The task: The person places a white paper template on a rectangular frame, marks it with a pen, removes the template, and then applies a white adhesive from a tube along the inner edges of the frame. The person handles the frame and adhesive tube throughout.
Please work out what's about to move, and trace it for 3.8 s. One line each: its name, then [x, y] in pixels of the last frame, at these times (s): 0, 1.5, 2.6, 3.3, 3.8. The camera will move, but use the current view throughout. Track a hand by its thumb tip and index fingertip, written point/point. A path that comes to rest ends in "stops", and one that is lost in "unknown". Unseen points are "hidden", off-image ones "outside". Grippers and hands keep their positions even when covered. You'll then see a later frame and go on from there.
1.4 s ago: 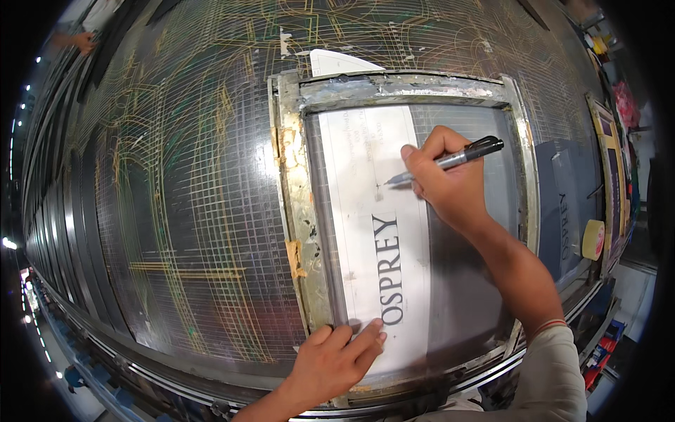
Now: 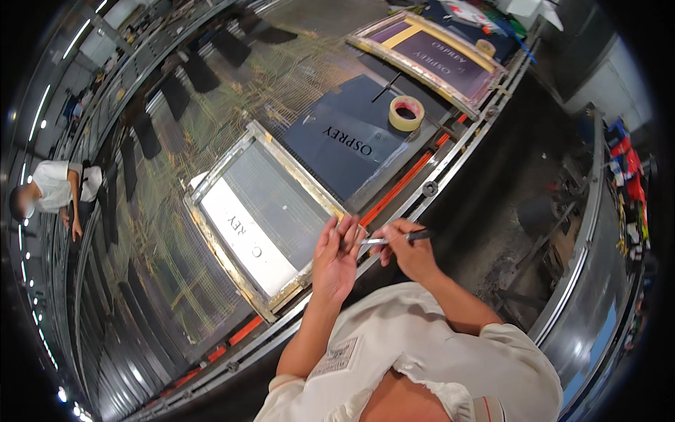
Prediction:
black and silver marker pen: [395, 238] [364, 115] [370, 110] stops
metal screen frame with grey mesh: [269, 216] [269, 216] [269, 216] [253, 207] [301, 173]
dark metal T-handle wrench: [388, 87] [388, 87] [377, 175] [383, 173] [435, 151]
small metal T-shaped bracket: hidden hidden [327, 278] [324, 261] [383, 238]
left hand: [335, 228]/[338, 215] [373, 125]/[373, 140] [248, 303]/[244, 305] [220, 297]/[220, 277] [302, 271]/[290, 248]
right hand: [385, 228]/[375, 237] [415, 106]/[414, 102] [374, 134]/[384, 159] [384, 174]/[376, 192] [429, 156]/[422, 172]

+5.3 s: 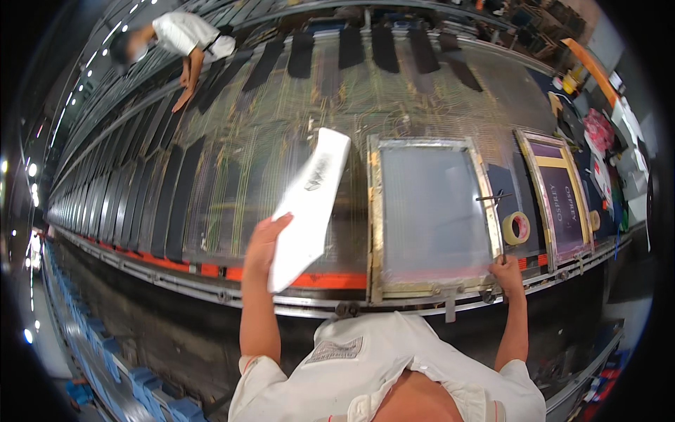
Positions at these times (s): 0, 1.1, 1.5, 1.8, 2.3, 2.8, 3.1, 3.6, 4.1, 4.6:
metal screen frame with grey mesh: [435, 216] [370, 225] [378, 222] [378, 222] [378, 222] [378, 222] [351, 224] [383, 198] [370, 207] [371, 203]
white OSPREY paper template: [311, 206] [240, 165] [499, 142] [557, 163] [526, 205] stops
dark metal T-handle wrench: [499, 232] [426, 238] [468, 307] [552, 322] [571, 305] [533, 253] [457, 269] [460, 254] [464, 266] [415, 285]
small metal T-shaped bracket: [450, 303] [363, 314] [359, 312] [359, 312] [359, 312] [359, 312] [343, 307] [390, 290] [377, 298] [368, 304]
left hand: [286, 215]/[293, 216] [203, 183]/[200, 166] [503, 126]/[500, 130] [565, 162]/[562, 164] [515, 248]/[507, 240] [380, 253]/[375, 242] [292, 260]/[272, 251] [328, 245]/[317, 235] [316, 255]/[301, 242] [369, 290]/[372, 255]
right hand: [490, 267]/[501, 270] [413, 276]/[423, 284] [476, 295]/[464, 301] [534, 325]/[528, 325] [557, 307]/[557, 301] [526, 239]/[518, 259] [451, 255]/[448, 275] [457, 232]/[454, 253] [470, 243]/[454, 253] [409, 268]/[394, 275]

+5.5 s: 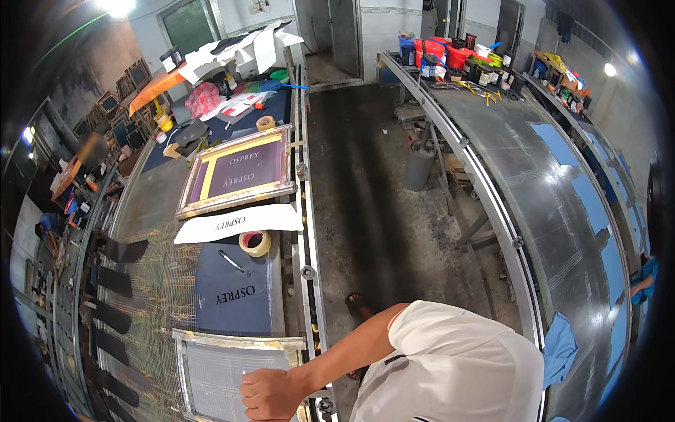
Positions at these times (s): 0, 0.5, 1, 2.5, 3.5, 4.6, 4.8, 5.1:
dark metal T-handle wrench: [270, 402] [260, 419] outside [268, 406] outside outside outside outside
left hand: outside outside [233, 384]/[246, 390] outside/[233, 418] outside outside outside outside
right hand: outside/[267, 411] outside/[244, 411] [275, 419]/[299, 419] [262, 404]/[288, 409] outside outside [294, 360]/[281, 351] [287, 339]/[276, 321]

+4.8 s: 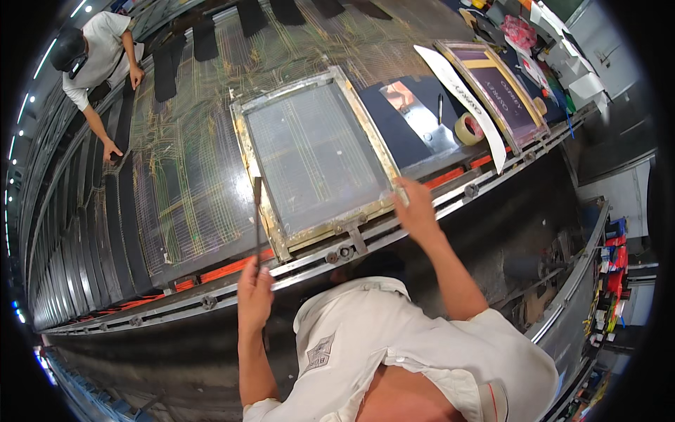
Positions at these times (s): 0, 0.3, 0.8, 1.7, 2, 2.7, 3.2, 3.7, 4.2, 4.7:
metal screen frame with grey mesh: [314, 158] [314, 158] [314, 158] [322, 157] [324, 164] [321, 164] [323, 165] [323, 165] [323, 170] [330, 140]
dark metal T-handle wrench: [258, 253] [236, 250] [236, 244] [236, 250] [236, 250] [236, 250] [236, 250] [236, 250] [233, 263] [226, 318]
small metal T-shaped bracket: [355, 236] [355, 236] [355, 236] [368, 245] [366, 240] [370, 242] [373, 243] [369, 248] [359, 249] [341, 217]
left hand: [263, 269]/[265, 256] [240, 261]/[232, 254] [254, 248]/[240, 239] [323, 232]/[323, 224] [337, 231]/[335, 228] [337, 232]/[334, 231] [339, 233]/[337, 228] [365, 242]/[376, 242] [246, 268]/[234, 271] [254, 314]/[237, 303]
right hand: [390, 202]/[394, 186] [394, 187]/[403, 170] [406, 197]/[412, 181] [405, 204]/[414, 205] [362, 247]/[382, 250] [367, 236]/[386, 244] [426, 193]/[429, 193] [389, 176]/[391, 176] [387, 176]/[381, 177] [395, 136]/[386, 140]

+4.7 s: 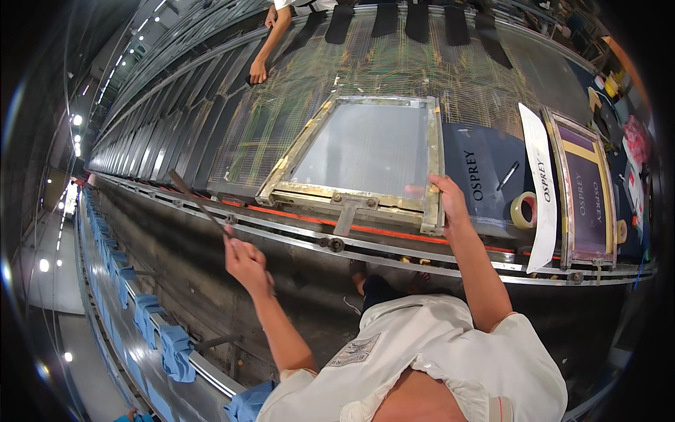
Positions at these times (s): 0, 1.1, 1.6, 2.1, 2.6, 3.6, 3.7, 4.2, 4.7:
metal screen frame with grey mesh: [364, 150] [364, 164] [350, 187] stops
dark metal T-handle wrench: [221, 227] [297, 256] [337, 234] [388, 206] [378, 235] [336, 242] [335, 238] [348, 190] [340, 193]
small metal T-shaped bracket: [347, 216] [358, 239] [361, 244] [364, 250] stops
left hand: [239, 237]/[237, 225] [307, 271]/[308, 260] [364, 229]/[340, 233] [374, 179]/[384, 153] [372, 197]/[371, 174] [351, 229]/[355, 192] [352, 223]/[356, 192] [352, 261]/[336, 230] [322, 191]/[326, 162]
right hand: [430, 175]/[424, 176] [420, 195]/[416, 188] [352, 239]/[336, 219] [363, 203]/[370, 227] [355, 220]/[356, 231] [322, 183]/[326, 218] [328, 191]/[330, 221] [328, 192]/[330, 207] [322, 197]/[317, 205]

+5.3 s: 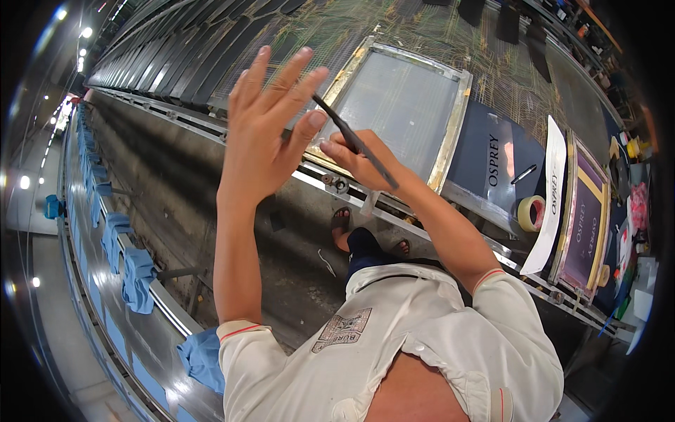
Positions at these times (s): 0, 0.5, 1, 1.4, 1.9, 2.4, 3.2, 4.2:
metal screen frame with grey mesh: [392, 116] [392, 116] [392, 116] [401, 100] [412, 97] [415, 106] [410, 116] [453, 102]
dark metal T-handle wrench: [351, 142] [316, 182] [321, 205] [305, 210] [322, 218] [352, 176] [339, 178] [324, 220]
small metal T-shaped bracket: [370, 200] [370, 200] [370, 200] [376, 169] [375, 172] [385, 192] [357, 192] [333, 220]
left hand: [323, 111]/[313, 77] [245, 175]/[310, 182] [318, 217]/[329, 225] [307, 210]/[326, 214] [318, 195]/[334, 207] [356, 183]/[368, 200] [357, 188]/[360, 197] [332, 212]/[323, 216]
right hand: [323, 146]/[330, 160] [323, 221]/[303, 205] [444, 183]/[449, 175] [453, 153]/[450, 153] [451, 149]/[447, 149] [441, 160]/[439, 158] [424, 173]/[432, 169] [431, 169]/[433, 165]

